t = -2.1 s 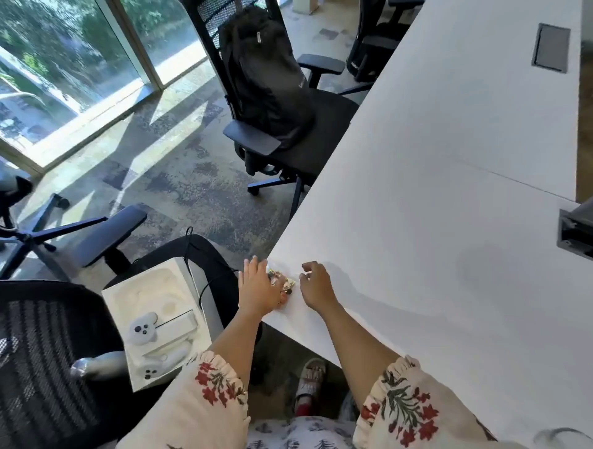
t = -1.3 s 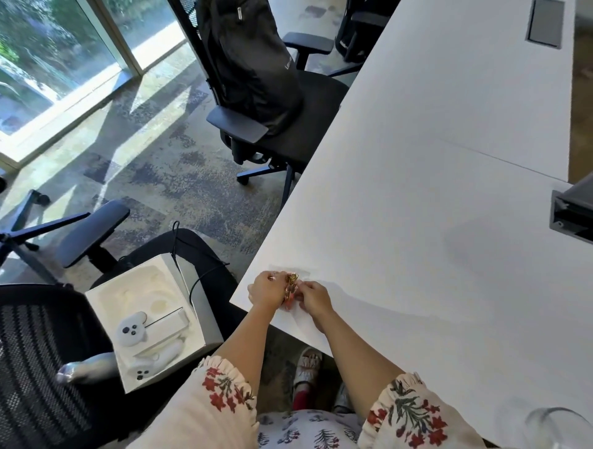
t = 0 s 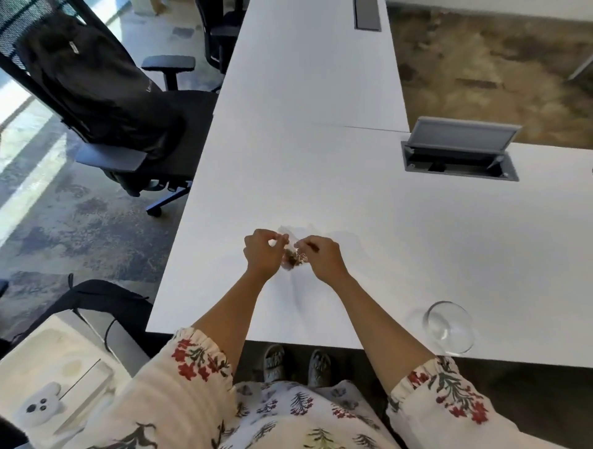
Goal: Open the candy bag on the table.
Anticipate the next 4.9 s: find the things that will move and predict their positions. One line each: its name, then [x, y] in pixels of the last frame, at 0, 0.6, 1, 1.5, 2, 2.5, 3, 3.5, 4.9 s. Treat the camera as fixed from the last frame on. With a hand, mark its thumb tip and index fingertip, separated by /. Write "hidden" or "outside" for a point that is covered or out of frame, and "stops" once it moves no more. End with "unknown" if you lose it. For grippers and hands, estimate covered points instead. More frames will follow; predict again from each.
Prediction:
clear plastic candy bag: [294, 252] [308, 246] [312, 238] [317, 235] [323, 230] [325, 228] [326, 229] [330, 229] [385, 258]
bunch of orange and black wrapped candies: [295, 257] hidden hidden hidden hidden hidden hidden hidden [387, 269]
left hand: [287, 236]/[282, 241] [315, 244]/[315, 251] [312, 245]/[315, 245] [322, 246]/[324, 245] [326, 242]/[330, 243] [326, 241]/[331, 241] [325, 244]/[332, 243] [329, 244]/[335, 242] [375, 245]/[373, 248]
right hand: [303, 246]/[298, 251] [315, 244]/[313, 246] [315, 243]/[316, 244] [328, 241]/[324, 243] [336, 237]/[330, 241] [341, 236]/[334, 238] [341, 238]/[334, 239] [346, 234]/[341, 236] [402, 246]/[364, 257]

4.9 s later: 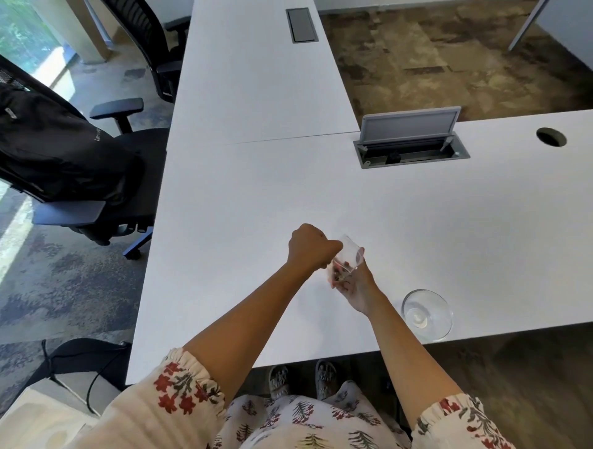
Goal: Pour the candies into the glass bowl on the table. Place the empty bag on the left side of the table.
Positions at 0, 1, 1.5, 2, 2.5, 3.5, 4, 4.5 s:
clear plastic candy bag: [345, 261] [439, 310] [443, 324] [441, 323] [450, 318] [367, 264] [294, 256] [233, 280]
bunch of orange and black wrapped candies: [342, 273] [446, 321] [441, 325] [428, 315] [423, 317] stops
left hand: [329, 251]/[328, 255] [405, 302]/[404, 291] [399, 336]/[411, 310] [399, 343]/[408, 312] [401, 342]/[408, 312] [345, 266]/[346, 270] [275, 262]/[277, 261] [214, 279]/[219, 278]
right hand: [361, 246]/[328, 263] [466, 306]/[445, 308] [460, 312]/[454, 314] [464, 315]/[454, 314] [470, 305]/[464, 308] [395, 273]/[389, 271] [331, 271]/[327, 272] [275, 279]/[271, 280]

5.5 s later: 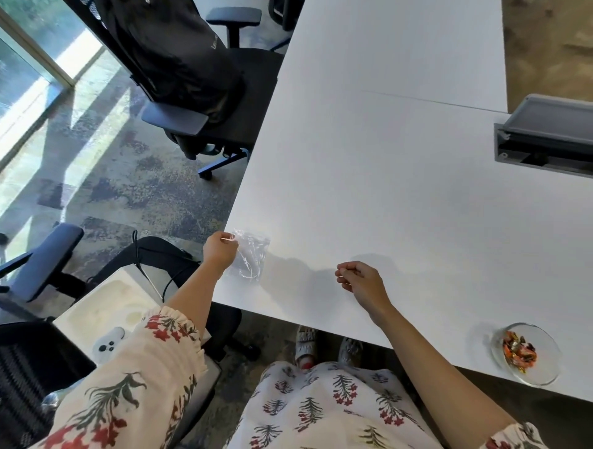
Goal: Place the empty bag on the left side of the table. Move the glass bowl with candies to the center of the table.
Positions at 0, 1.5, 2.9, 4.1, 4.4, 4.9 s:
small glass bowl: [529, 354] [529, 354] [524, 348] [400, 222] [382, 199] [377, 184]
bunch of orange and black wrapped candies: [519, 352] hidden [515, 346] [396, 226] [378, 204] [374, 189]
left hand: [234, 244]/[232, 240] [460, 271]/[464, 257] [507, 298]/[528, 324] [372, 187]/[396, 202] [354, 165]/[376, 180] [354, 154]/[372, 167]
right hand: [345, 270]/[339, 270] [542, 329]/[525, 317] [552, 358]/[536, 339] [424, 218]/[413, 209] [407, 194]/[394, 186] [397, 180]/[384, 175]

